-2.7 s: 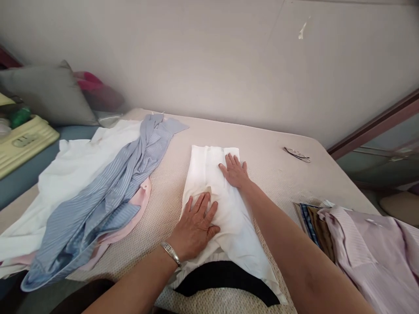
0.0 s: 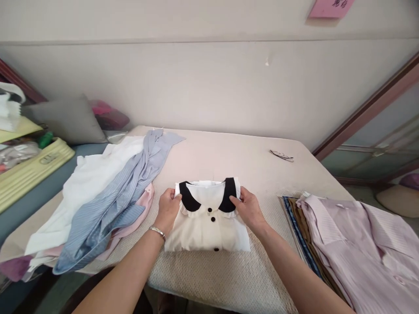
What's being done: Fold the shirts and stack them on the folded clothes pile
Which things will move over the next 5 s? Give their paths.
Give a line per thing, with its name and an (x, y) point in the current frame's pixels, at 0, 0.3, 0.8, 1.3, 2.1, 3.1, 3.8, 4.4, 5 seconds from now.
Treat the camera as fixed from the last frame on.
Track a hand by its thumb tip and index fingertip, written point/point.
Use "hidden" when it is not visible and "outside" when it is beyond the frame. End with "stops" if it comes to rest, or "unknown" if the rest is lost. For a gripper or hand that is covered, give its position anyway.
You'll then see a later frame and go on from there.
white shirt with black collar: (208, 216) (208, 216) (208, 215) (207, 216) (207, 216) (207, 216) (209, 220) (210, 231) (211, 230)
left hand: (182, 195)/(180, 196) (181, 195)/(179, 195) (181, 190)/(177, 183) (198, 199)/(193, 185) (164, 230)/(163, 228) (176, 235)/(171, 237) (164, 236)/(163, 246) (175, 240)/(169, 244) (182, 220)/(180, 225)
right hand: (230, 197)/(230, 196) (233, 196)/(233, 191) (231, 194)/(238, 185) (216, 205)/(223, 190) (240, 223)/(244, 215) (243, 242)/(244, 237) (249, 231)/(252, 235) (238, 241)/(244, 248) (233, 226)/(235, 230)

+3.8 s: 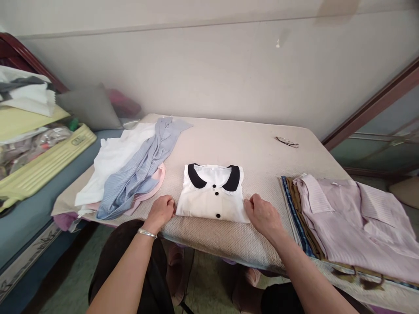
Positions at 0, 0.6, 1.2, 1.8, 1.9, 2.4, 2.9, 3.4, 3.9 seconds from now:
white shirt with black collar: (213, 193) (214, 200) (214, 200) (205, 203) (209, 204) (394, 210) (373, 228) (380, 232) (380, 232)
left hand: (175, 202)/(174, 208) (184, 204)/(180, 206) (190, 190)/(188, 195) (193, 192)/(190, 190) (198, 192)/(194, 187) (354, 184)/(339, 173) (336, 205)/(329, 194) (376, 212)/(349, 186) (364, 215)/(341, 191)
right hand: (247, 200)/(250, 205) (237, 208)/(241, 213) (233, 196)/(234, 200) (236, 197)/(237, 197) (242, 196)/(242, 194) outside outside (385, 190)/(401, 184) (361, 192)/(372, 185)

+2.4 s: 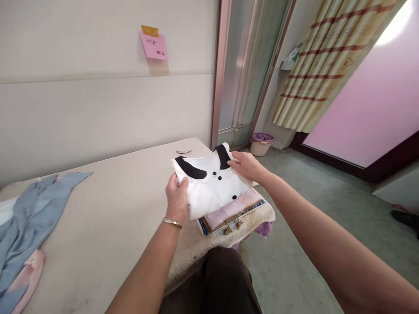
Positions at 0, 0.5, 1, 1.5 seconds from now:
white shirt with black collar: (211, 183) (223, 193) stops
left hand: (189, 180)/(187, 174) (204, 191)/(201, 185) (220, 183)/(208, 174) (220, 187)/(209, 178)
right hand: (229, 164)/(231, 165) (240, 176)/(243, 179) (221, 167)/(227, 160) (217, 173)/(222, 165)

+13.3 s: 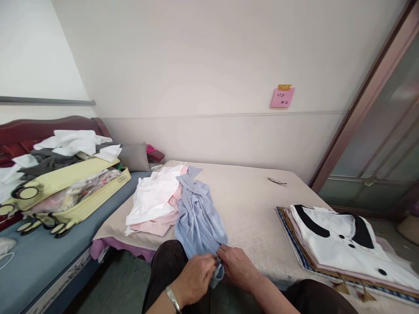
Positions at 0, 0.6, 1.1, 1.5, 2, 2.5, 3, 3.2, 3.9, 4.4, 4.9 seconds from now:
blue striped shirt: (198, 220) (211, 216) (239, 225) (230, 193) (232, 178) (229, 211) (232, 210) (232, 208) (232, 202) (232, 194) (233, 196)
left hand: (213, 264)/(219, 267) (191, 209)/(192, 212) (178, 178)/(174, 187) (186, 130)/(186, 138) (193, 179)/(193, 184) (189, 193)/(189, 193) (199, 187)/(197, 187) (181, 182)/(174, 178) (214, 203)/(212, 208) (226, 201)/(223, 199) (230, 211)/(224, 207)
right hand: (227, 264)/(221, 263) (248, 228)/(249, 238) (309, 189)/(306, 197) (291, 131)/(289, 136) (286, 185)/(282, 188) unknown

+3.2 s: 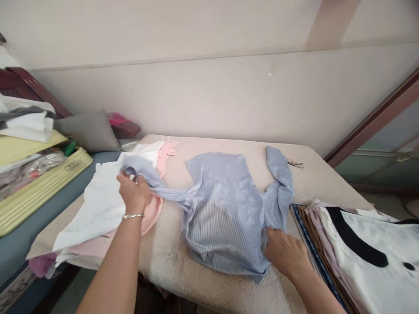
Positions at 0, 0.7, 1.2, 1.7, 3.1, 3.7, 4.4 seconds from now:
blue striped shirt: (225, 214) (226, 203) (225, 190) (227, 191) (227, 189) (228, 190) (234, 193)
left hand: (144, 175)/(132, 168) (196, 209)/(192, 218) (215, 206)/(211, 200) (222, 213)/(213, 205) (224, 220)/(217, 206) (219, 211)/(223, 213) (222, 203)/(223, 203)
right hand: (276, 239)/(271, 239) (277, 229)/(275, 228) (252, 220)/(258, 227) (250, 253)/(243, 238) (255, 217)/(265, 231) (257, 218)/(263, 230) (215, 235)/(219, 219)

